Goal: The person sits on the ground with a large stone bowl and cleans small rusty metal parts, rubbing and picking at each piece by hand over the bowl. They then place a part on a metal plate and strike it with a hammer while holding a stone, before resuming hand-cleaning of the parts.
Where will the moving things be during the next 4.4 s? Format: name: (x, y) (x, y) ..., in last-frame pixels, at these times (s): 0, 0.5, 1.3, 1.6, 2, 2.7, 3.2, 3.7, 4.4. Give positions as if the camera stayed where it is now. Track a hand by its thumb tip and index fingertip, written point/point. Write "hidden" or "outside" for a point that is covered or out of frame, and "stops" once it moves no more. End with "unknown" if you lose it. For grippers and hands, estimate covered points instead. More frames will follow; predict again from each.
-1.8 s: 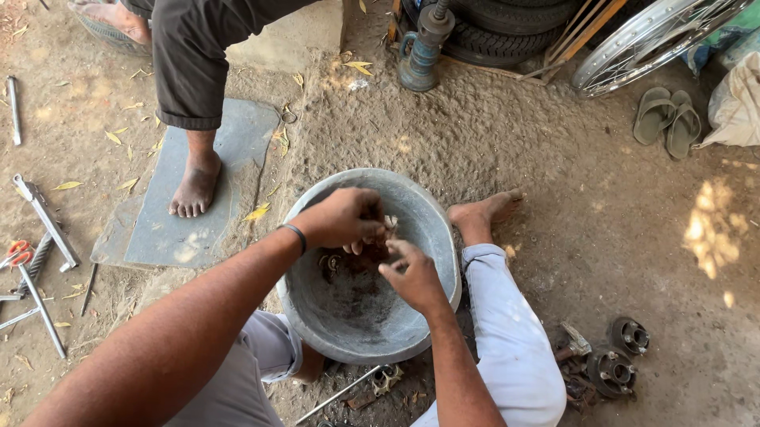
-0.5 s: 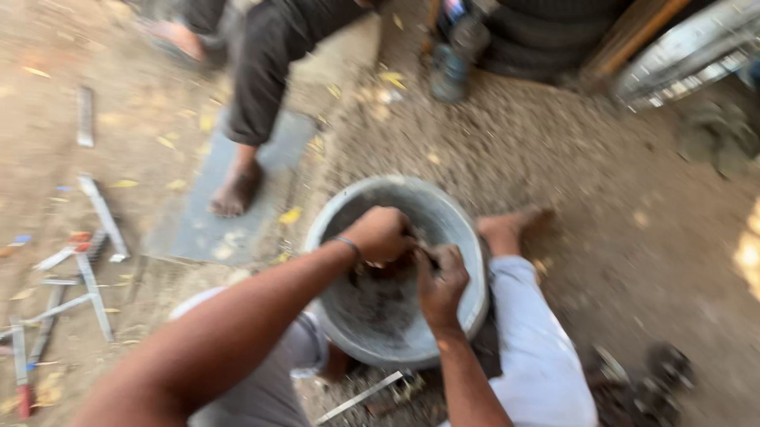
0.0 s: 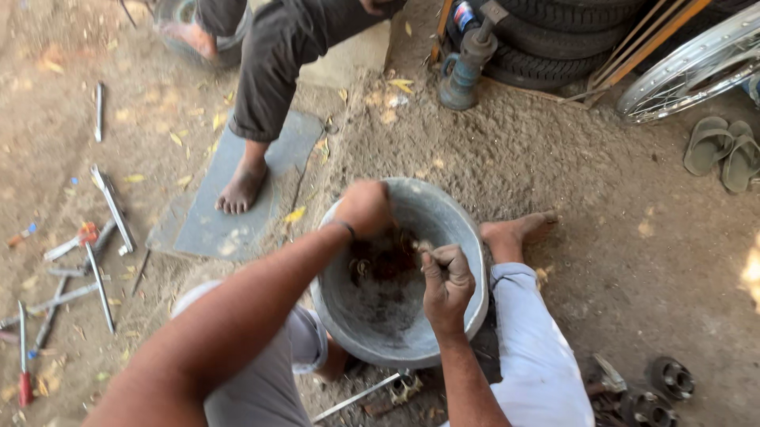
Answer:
small rusty metal part: (423, 249) (418, 242) (426, 239) (423, 238) (428, 233) (432, 236) (432, 239) (430, 247) (439, 253)
left hand: (395, 212)/(385, 209) (403, 230)/(415, 221) (419, 232)/(420, 225) (425, 233)/(432, 223) (429, 231)/(429, 229) (426, 233)/(442, 226) (420, 233)/(435, 229) (423, 240)/(431, 234) (430, 244)/(440, 235)
right hand: (423, 253)/(429, 262) (423, 255)/(427, 252) (422, 251)/(434, 241) (422, 252)/(428, 248) (428, 255)/(434, 252) (420, 256)/(433, 259) (414, 256)/(431, 257) (406, 256)/(440, 224) (411, 260)/(446, 231)

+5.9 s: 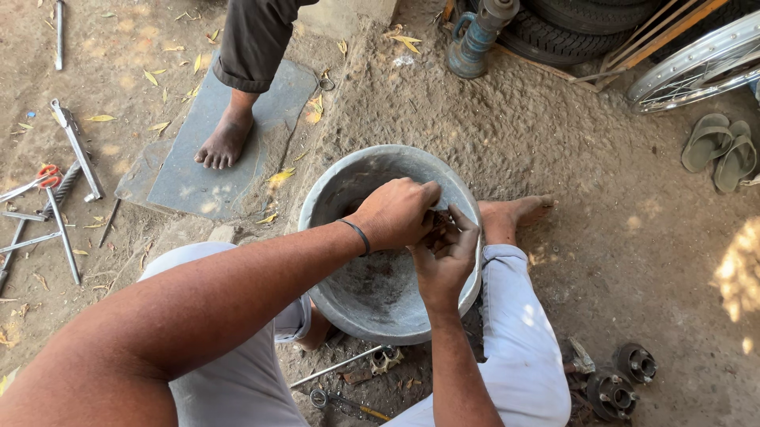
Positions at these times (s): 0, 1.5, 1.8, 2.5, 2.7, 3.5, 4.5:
small rusty metal part: (438, 228) (427, 216) (427, 216) (436, 213) (457, 213) (421, 204) (416, 206)
left hand: (431, 216)/(423, 209) (415, 208)/(433, 203) (430, 221)/(430, 215) (421, 198)/(417, 202) (390, 199)/(387, 199) (422, 213)/(412, 210) (427, 211)/(407, 212)
right hand: (407, 235)/(448, 209) (428, 235)/(439, 193) (428, 238)/(446, 194) (447, 230)/(442, 225) (458, 229)/(455, 223) (422, 222)/(422, 217) (416, 227)/(415, 222)

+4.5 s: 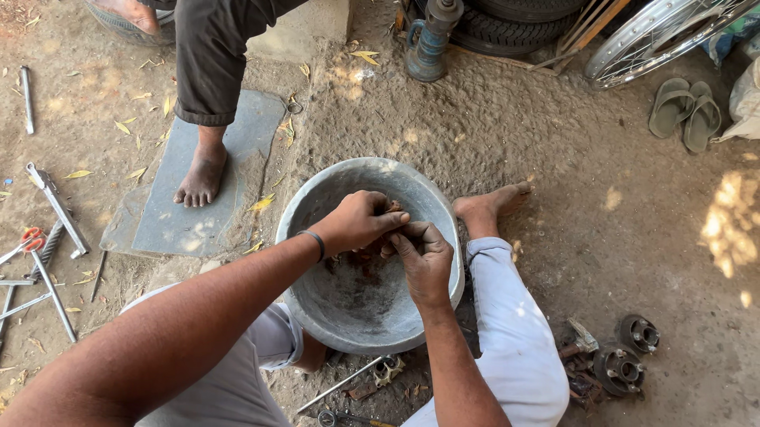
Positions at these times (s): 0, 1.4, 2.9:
small rusty metal part: (393, 216) (400, 235) hidden
left hand: (404, 220)/(387, 224) (400, 238)/(392, 238) (421, 237)/(414, 234)

